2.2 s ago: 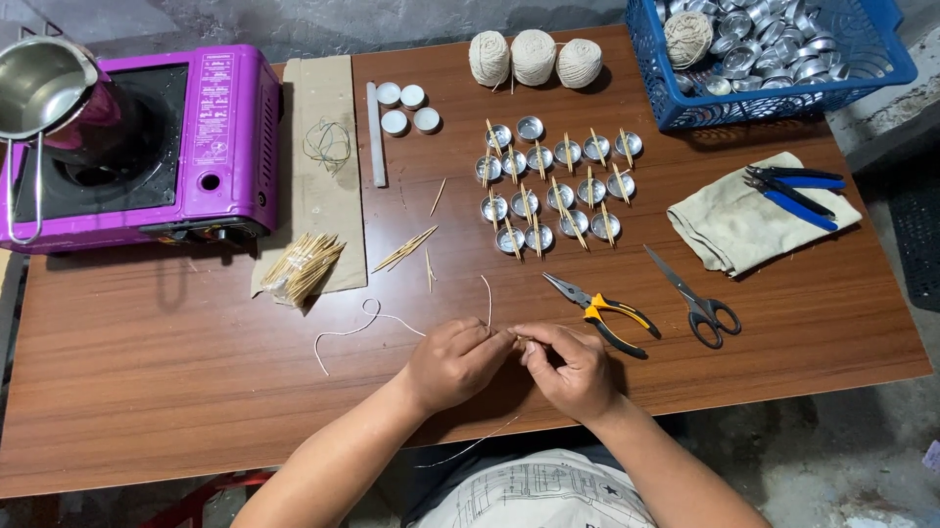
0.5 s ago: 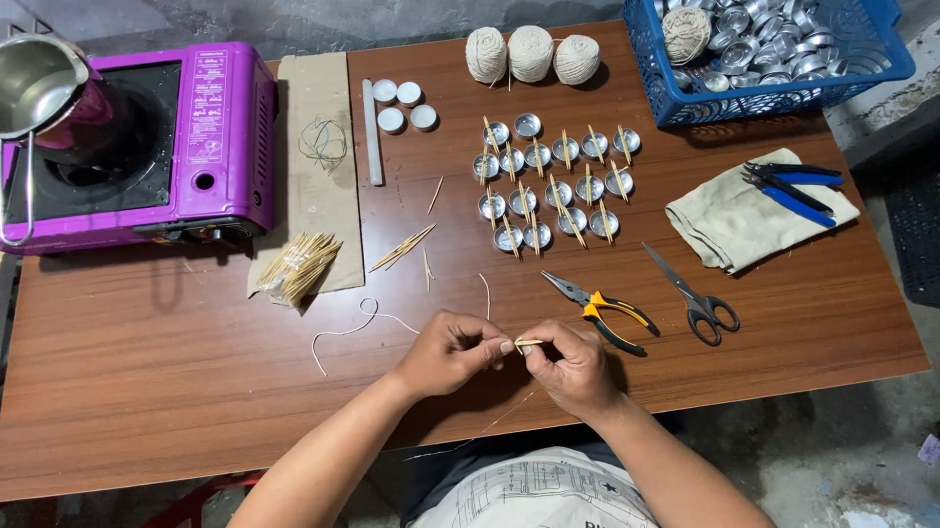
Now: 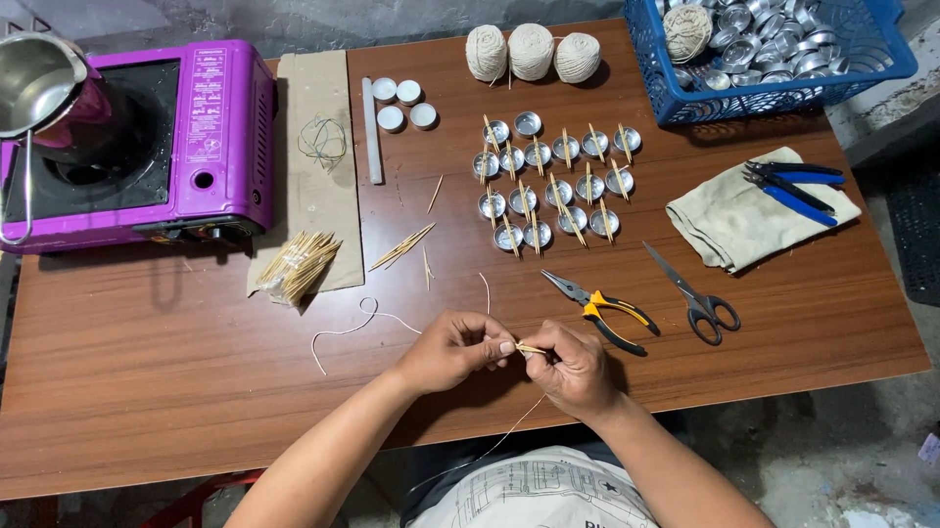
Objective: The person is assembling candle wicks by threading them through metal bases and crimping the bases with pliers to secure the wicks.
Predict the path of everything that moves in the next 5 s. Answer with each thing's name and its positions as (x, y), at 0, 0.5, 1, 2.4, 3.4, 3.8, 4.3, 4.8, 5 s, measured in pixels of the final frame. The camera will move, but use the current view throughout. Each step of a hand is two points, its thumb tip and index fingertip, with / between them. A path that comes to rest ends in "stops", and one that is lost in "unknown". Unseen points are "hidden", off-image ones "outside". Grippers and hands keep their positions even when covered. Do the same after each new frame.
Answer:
toothpick wick holder: (530, 349) (530, 348) (527, 341) (519, 336) (513, 335) (513, 340) (512, 334) stops
long thin thread: (508, 433) (508, 434) (517, 431) (532, 432) (539, 430) (539, 430) (542, 427) stops
left hand: (516, 347)/(516, 345) (520, 357)/(524, 349) (512, 352)/(514, 349) (507, 344)/(516, 328) (506, 338)/(507, 336) (503, 347)/(503, 335) (501, 341)/(502, 323) stops
right hand: (528, 347)/(522, 351) (527, 345)/(524, 350) (530, 343)/(524, 346) (525, 340)/(525, 337) (522, 343)/(521, 343) (520, 345)/(514, 341) (518, 339)/(514, 336) (519, 338)/(511, 321) (518, 330)/(506, 323)

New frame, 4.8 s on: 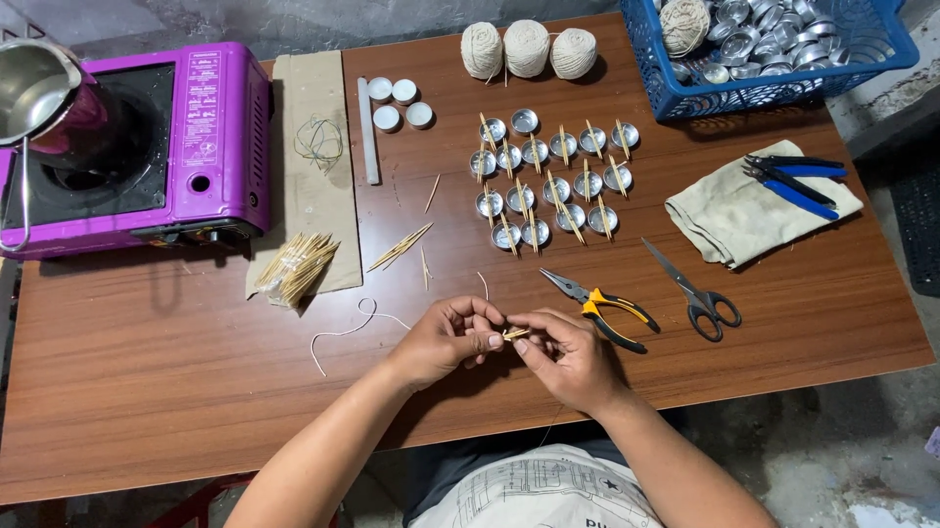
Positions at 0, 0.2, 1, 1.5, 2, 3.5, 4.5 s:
left hand: (503, 341)/(500, 320) (503, 340)/(500, 321) (510, 350)/(509, 336) (510, 343)/(507, 332) (511, 347)/(507, 334) (510, 339)/(509, 341) (505, 326)/(501, 319)
right hand: (518, 337)/(510, 320) (517, 329)/(505, 323) (521, 340)/(516, 341) (519, 344)/(512, 331) (518, 340)/(513, 337) (525, 342)/(524, 344) (508, 340)/(508, 353)

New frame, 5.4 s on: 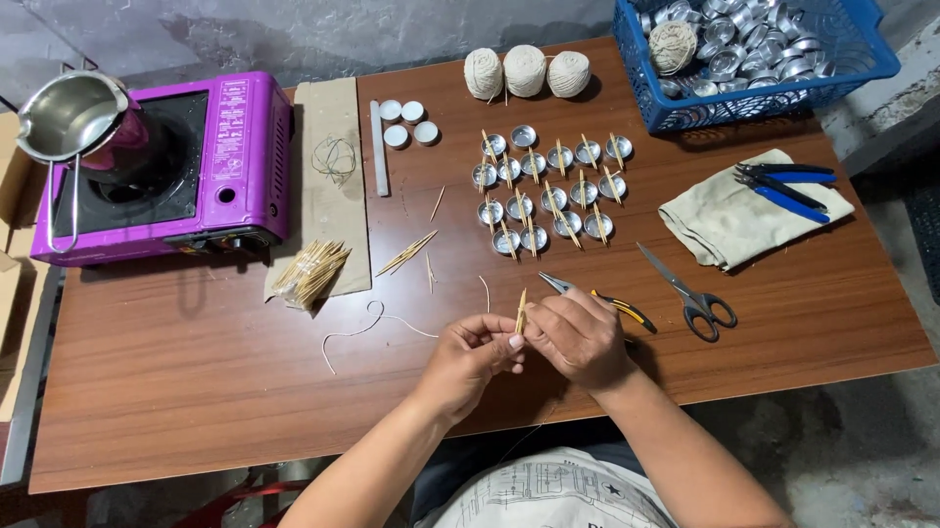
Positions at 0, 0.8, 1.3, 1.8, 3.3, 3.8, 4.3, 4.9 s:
toothpick wick holder: (521, 314) (515, 336) (508, 327) (518, 315) (504, 268) (503, 274) (509, 281) (518, 285)
black-handled scissors: (689, 296) (689, 296) (689, 296) (689, 296) (689, 296) (696, 296) (653, 335) (545, 348)
long thin thread: (535, 431) (533, 425) (543, 426) hidden (511, 436) (513, 430) (516, 427) (524, 426)
left hand: (523, 337)/(520, 329) (488, 314)/(500, 314) (499, 321)/(522, 312) (518, 337)/(505, 320) (503, 280)/(503, 270) (500, 291)/(501, 284) (504, 296)/(505, 291) (514, 297)/(516, 294)
right hand: (533, 303)/(526, 314) (518, 330)/(520, 338) (516, 328)/(524, 335) (518, 308)/(518, 309) (667, 289)/(669, 261) (711, 330)/(708, 286) (660, 375)/(636, 339) (546, 384)/(531, 357)

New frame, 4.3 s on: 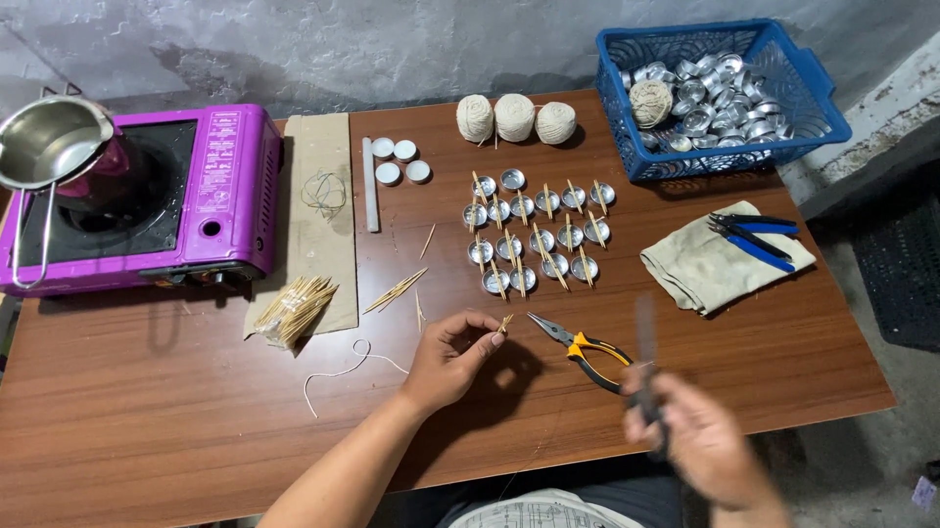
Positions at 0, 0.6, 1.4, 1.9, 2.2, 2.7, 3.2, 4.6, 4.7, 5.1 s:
toothpick wick holder: (505, 324) (514, 327) (515, 327) (511, 326) (508, 319) (538, 417) (497, 384) (487, 280) (486, 275) (471, 270)
black-handled scissors: (648, 381) (546, 392) (547, 381) (546, 381) (549, 378) (549, 343) (575, 342) (656, 342) stops
yellow and black needle-nose pliers: (576, 343) (576, 343) (576, 343) (576, 343) (576, 343) (576, 343) (576, 343) (585, 343) (589, 339) (614, 303)
left hand: (501, 338)/(501, 333) (510, 339)/(512, 336) (508, 338)/(510, 333) (504, 336)/(510, 332) (502, 332)/(506, 329) (528, 438)/(528, 433) (499, 400)/(498, 396) (486, 284)/(484, 282) (486, 281)/(485, 280) (472, 277)/(470, 272)
right hand: (655, 421)/(629, 384) (542, 428)/(525, 400) (538, 407)/(526, 388) (534, 405)/(524, 387) (536, 404)/(530, 381) (528, 360)/(526, 342) (560, 356)/(551, 339) (591, 377)/(597, 322) (594, 372)/(600, 319) (599, 333)/(626, 299)

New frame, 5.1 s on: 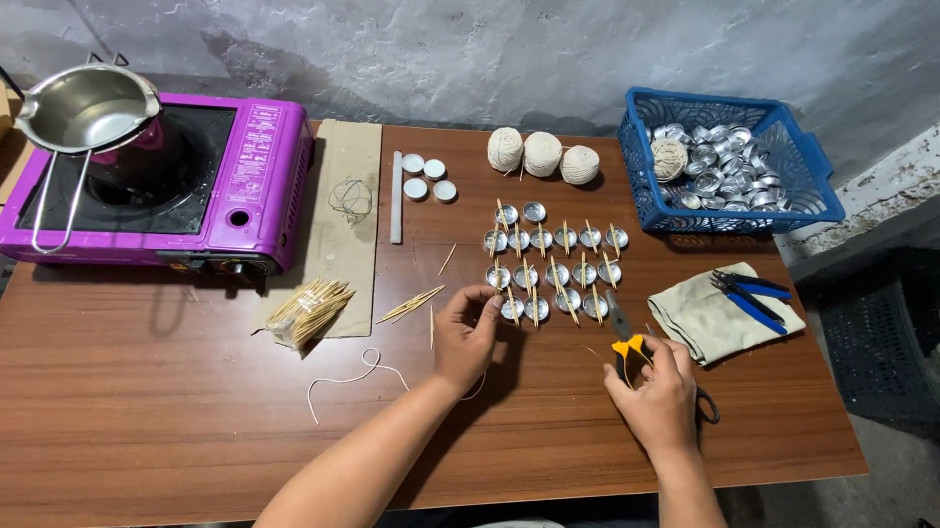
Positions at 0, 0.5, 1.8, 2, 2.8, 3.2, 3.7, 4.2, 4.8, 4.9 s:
toothpick wick holder: (498, 295) (510, 306) (525, 331) (525, 331) (530, 334) (530, 337) (529, 338) (526, 339) (546, 339) (546, 340)
yellow and black needle-nose pliers: (627, 343) (729, 350) (545, 380) (545, 379) (547, 382) (548, 380) (550, 382) (549, 376) (572, 370) (570, 370)
left hand: (498, 302)/(496, 296) (505, 313)/(507, 307) (521, 335)/(520, 329) (520, 335)/(520, 330) (521, 339)/(524, 331) (512, 330)/(522, 323) (521, 330)/(531, 319) (518, 321)/(516, 309) (548, 358)/(539, 338) (547, 358)/(543, 338)
right hand: (608, 371)/(638, 341) (672, 377)/(712, 347) (541, 410)/(537, 409) (540, 407)/(531, 405) (538, 402)/(534, 413) (537, 390)/(522, 396) (532, 388)/(528, 404) (537, 383)/(544, 393) (567, 384)/(573, 375) (563, 382)/(569, 378)

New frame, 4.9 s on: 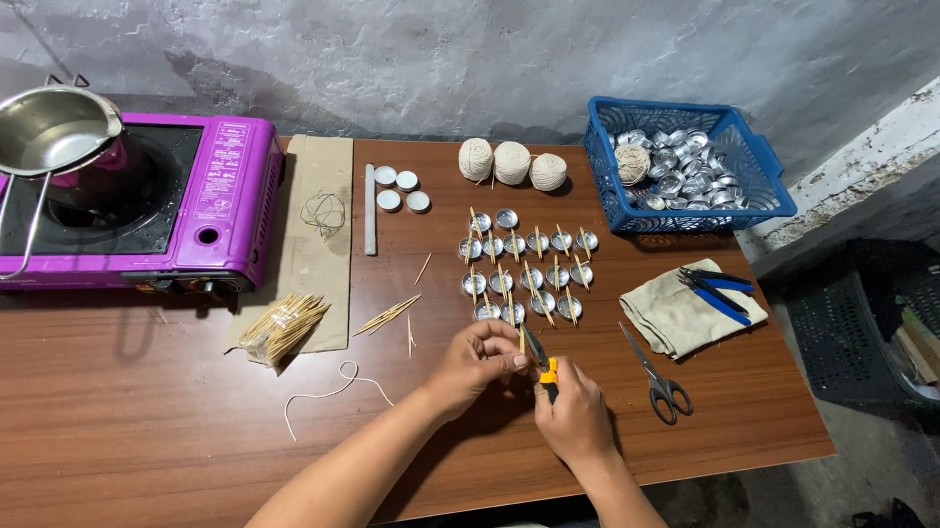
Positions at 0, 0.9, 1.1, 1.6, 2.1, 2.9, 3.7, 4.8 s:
toothpick wick holder: (521, 342) (508, 345) (508, 343) (502, 348) (524, 335) (511, 344) (509, 334) (531, 351)
yellow and black needle-nose pliers: (548, 371) (531, 385) (530, 384) (526, 384) (540, 373) (532, 387) (587, 372) (593, 372)
left hand: (523, 360)/(519, 340) (504, 340)/(508, 331) (501, 335)/(512, 323) (498, 330)/(498, 315) (528, 376)/(531, 350) (518, 364)/(509, 363) (513, 353)/(510, 349) (526, 376)/(525, 365)
right hand: (541, 383)/(547, 379) (514, 388)/(523, 405) (514, 387)/(522, 404) (511, 390)/(521, 406) (540, 394)/(525, 390) (516, 391)/(505, 393) (567, 385)/(594, 355) (537, 364)/(540, 353)

